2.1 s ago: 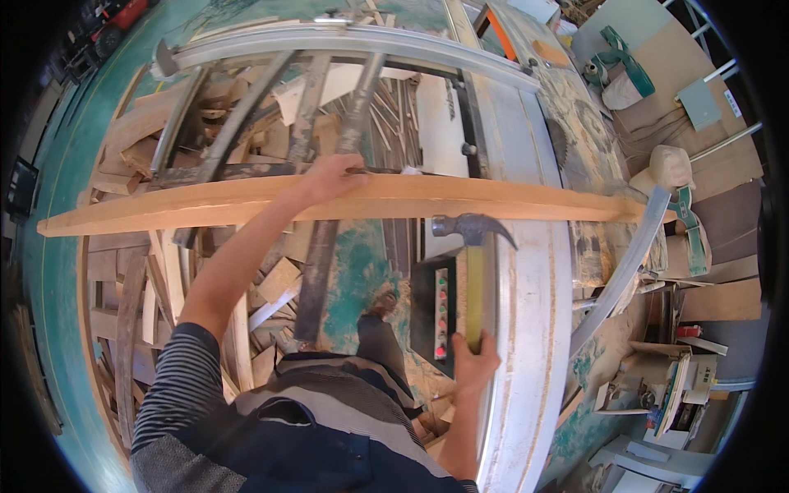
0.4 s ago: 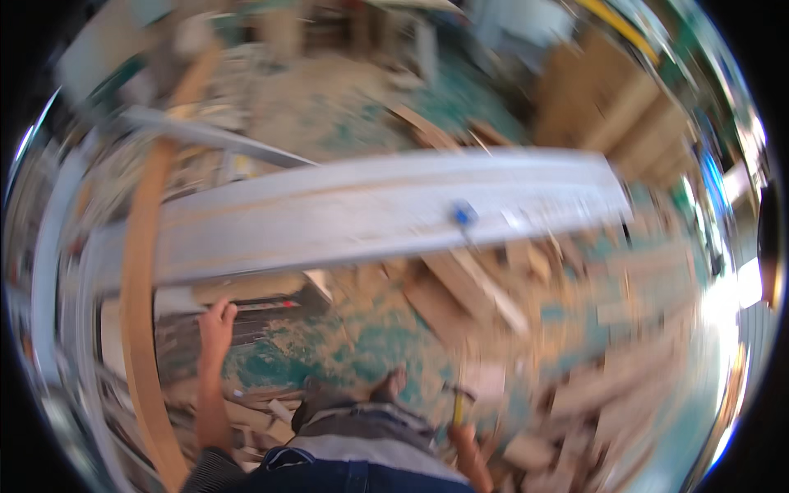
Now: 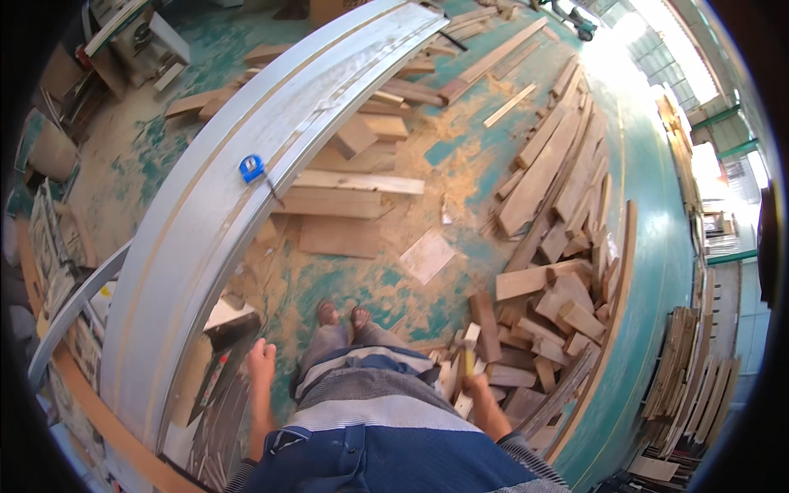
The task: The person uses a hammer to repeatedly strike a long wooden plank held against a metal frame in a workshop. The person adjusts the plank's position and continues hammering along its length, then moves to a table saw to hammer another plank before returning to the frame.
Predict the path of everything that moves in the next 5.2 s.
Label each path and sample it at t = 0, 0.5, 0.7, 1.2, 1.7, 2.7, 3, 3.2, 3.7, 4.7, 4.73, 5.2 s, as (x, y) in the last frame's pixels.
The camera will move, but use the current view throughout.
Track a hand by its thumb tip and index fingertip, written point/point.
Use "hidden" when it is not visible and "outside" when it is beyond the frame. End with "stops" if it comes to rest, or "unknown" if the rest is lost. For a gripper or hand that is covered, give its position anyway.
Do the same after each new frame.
claw hammer with yellow handle: (469, 360) (504, 311) (517, 291) (542, 247) (554, 153) (550, 46) (496, 8) outside outside outside outside outside
left hand: (272, 345)/(261, 338) (352, 230)/(352, 224) (382, 225)/(382, 220) (413, 201)/(406, 204) (465, 79)/(459, 80) (476, 58)/(476, 62) (458, 26)/(459, 30) (443, 5)/(446, 10) (434, 2)/(438, 5) outside outside/(343, 1) (328, 37)/(330, 46)
right hand: (454, 375)/(456, 379) (435, 372)/(432, 375) (455, 343)/(452, 347) (537, 258)/(537, 261) (559, 172)/(562, 175) (553, 53)/(556, 54) (512, 14)/(510, 15) outside outside outside outside outside

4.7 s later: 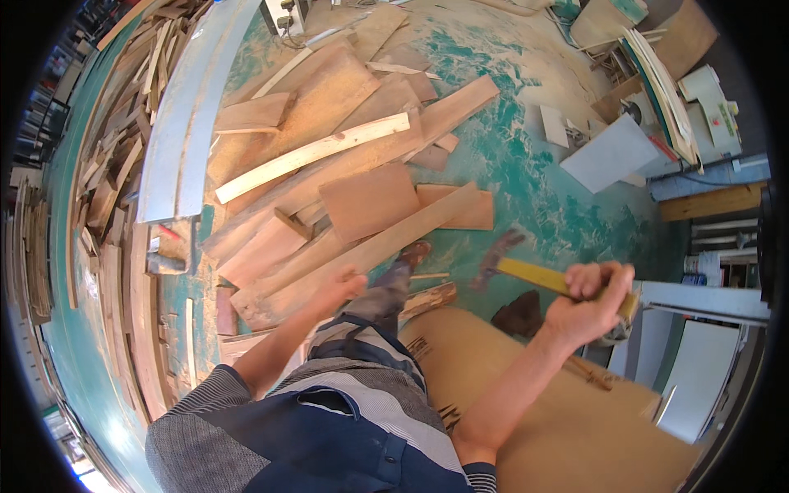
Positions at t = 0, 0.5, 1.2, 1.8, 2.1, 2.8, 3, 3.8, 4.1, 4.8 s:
claw hammer with yellow handle: (540, 276) (586, 300) (616, 185) (604, 71) (595, 33) outside outside outside outside outside
long wooden plank: (129, 20) (129, 20) (129, 20) (129, 20) (129, 20) (129, 20) (129, 20) outside outside outside
left hand: (362, 279)/(360, 271) (360, 231)/(351, 226) (433, 193)/(429, 203) (485, 134)/(475, 142) (474, 85)/(468, 92) outside outside outside stops
right hand: (621, 267)/(599, 281) (634, 278)/(626, 288) (633, 166)/(632, 172) (614, 58)/(616, 64) (605, 24)/(605, 29) outside outside outside outside outside

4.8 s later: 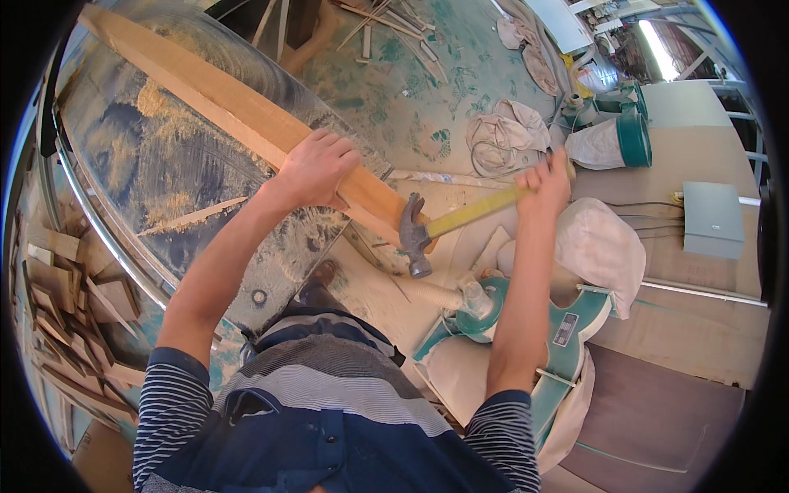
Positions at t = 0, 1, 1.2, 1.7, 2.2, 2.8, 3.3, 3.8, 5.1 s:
claw hammer with yellow handle: (471, 212) (433, 190) (455, 223) (489, 233) (460, 212) (469, 235) (468, 243) (472, 248) (463, 288)
long wooden plank: (222, 99) (223, 96) (232, 105) (214, 97) (227, 101) (227, 105) (201, 92) (184, 94) (197, 100)
left hand: (341, 204)/(355, 160) (340, 204)/(351, 162) (338, 205)/(352, 160) (337, 204)/(349, 160) (338, 204)/(353, 161) (338, 202)/(352, 160) (323, 200)/(338, 166) (314, 198)/(330, 166) (313, 194)/(331, 167)
right hand: (561, 147)/(549, 155) (387, 75)/(394, 100) (504, 177)/(476, 183) (562, 159)/(542, 181) (540, 115)/(529, 131) (577, 212)/(561, 217) (579, 226)/(561, 234) (572, 233)/(555, 248) (559, 296)/(545, 312)

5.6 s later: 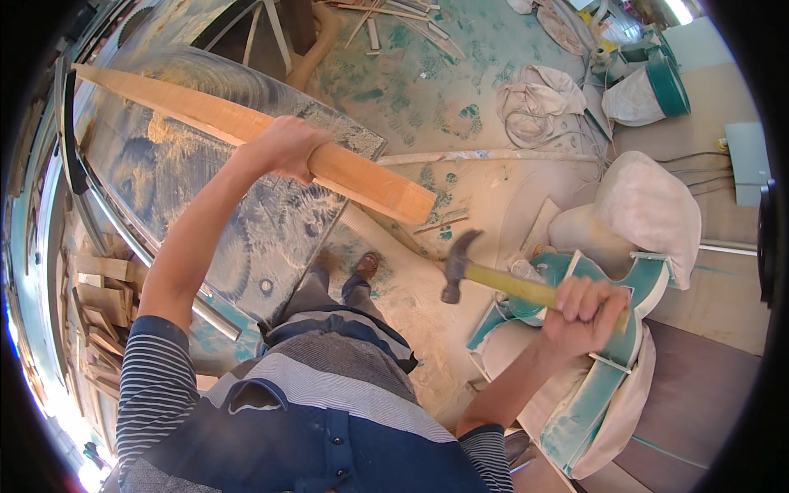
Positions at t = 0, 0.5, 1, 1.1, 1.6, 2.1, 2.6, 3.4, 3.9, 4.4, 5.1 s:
claw hammer with yellow handle: (512, 285) (398, 171) (390, 132) (376, 130) (324, 166) (388, 185) (408, 190) (350, 173) (510, 280) (565, 322) (482, 310)
long wooden plank: (210, 113) (239, 113) (257, 118) (257, 120) (258, 120) (235, 117) (229, 121) (242, 120) (218, 113) stops
left hand: (305, 174)/(314, 150) (316, 176)/(323, 151) (322, 173)/(329, 151) (322, 173)/(330, 150) (316, 168)/(329, 152) (311, 175)/(323, 150) (313, 172)/(322, 149) (315, 176)/(323, 153) (318, 173)/(324, 153) (308, 179)/(328, 148) (335, 186)/(342, 145)
right hand: (623, 297)/(604, 307) (390, 53)/(403, 82) (331, 22)/(358, 36) (308, 24)/(336, 42) (341, 145)/(353, 147) (419, 268)/(425, 249) (414, 313)/(431, 299) (365, 216)/(389, 208) (267, 205)/(292, 202) (645, 359)/(625, 369) (571, 312)/(552, 320)

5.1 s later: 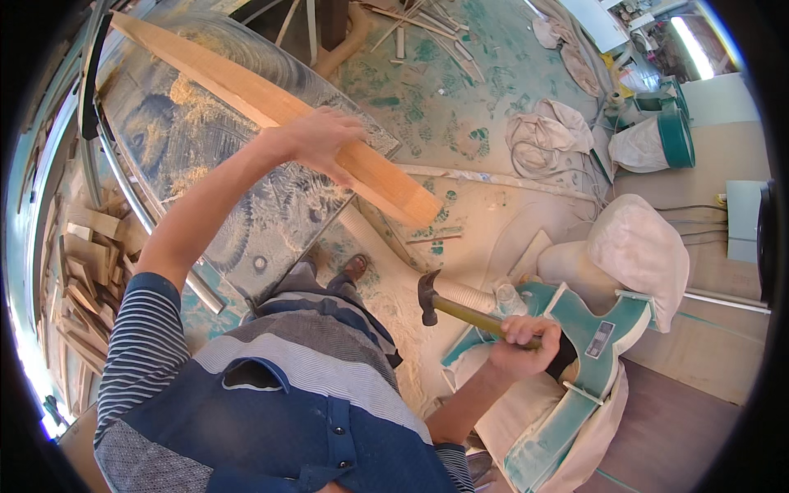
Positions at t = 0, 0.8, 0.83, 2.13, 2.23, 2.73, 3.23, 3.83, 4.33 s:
claw hammer with yellow handle: (471, 317) (460, 337) (461, 338) (157, 346) (142, 337) (82, 228) (87, 183) (126, 157) (129, 153)
long wooden plank: (240, 90) (251, 93) (251, 96) (169, 41) stops
left hand: (347, 177)/(360, 139) (353, 149)/(354, 133) (349, 159)/(350, 145) (177, 324)/(179, 327) (168, 315)/(172, 318) (133, 233)/(137, 237) (127, 181)/(127, 187) (155, 108)/(150, 113) (165, 40)/(165, 31)
right hand: (556, 329)/(537, 335) (542, 363)/(523, 366) (547, 368)/(527, 371) (136, 353)/(155, 365) (120, 352)/(139, 361) (66, 221)/(81, 233) (64, 197)/(75, 205) (130, 147)/(132, 159) (126, 154)/(136, 164)

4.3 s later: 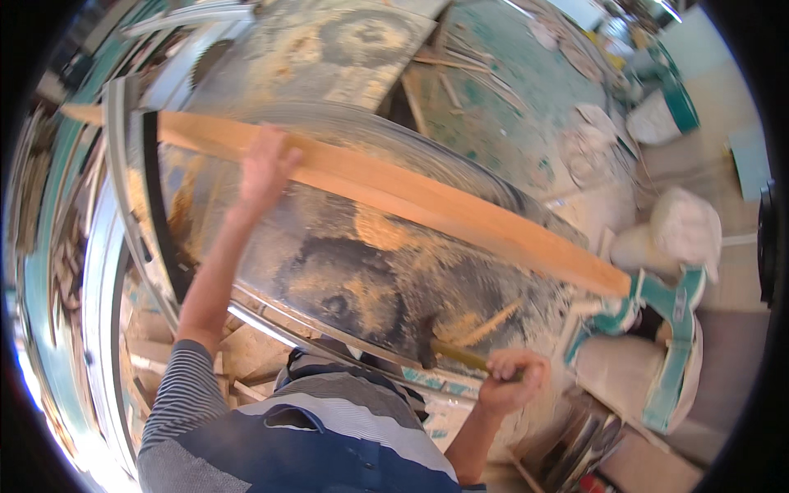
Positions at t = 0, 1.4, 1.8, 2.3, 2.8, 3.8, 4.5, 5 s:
claw hammer with yellow handle: (462, 356) (452, 359) (456, 357) (463, 340) (475, 323) (439, 360) (467, 363) (448, 360)
long wooden plank: (302, 160) (269, 153) (252, 152) (273, 143) (348, 167) (383, 206) stops
left hand: (297, 156)/(285, 141) (349, 210)/(333, 180) (332, 207)/(323, 174) (324, 201)/(315, 162) (371, 211)/(374, 171) (321, 344)/(321, 330) (313, 376)/(306, 365) (330, 411)/(322, 403)
right hand: (541, 367)/(519, 365) (540, 359)/(519, 363) (550, 361)/(523, 364) (555, 370)/(531, 358) (551, 349)/(523, 351) (478, 364)/(470, 359) (557, 356)/(528, 359) (509, 327)/(500, 331)

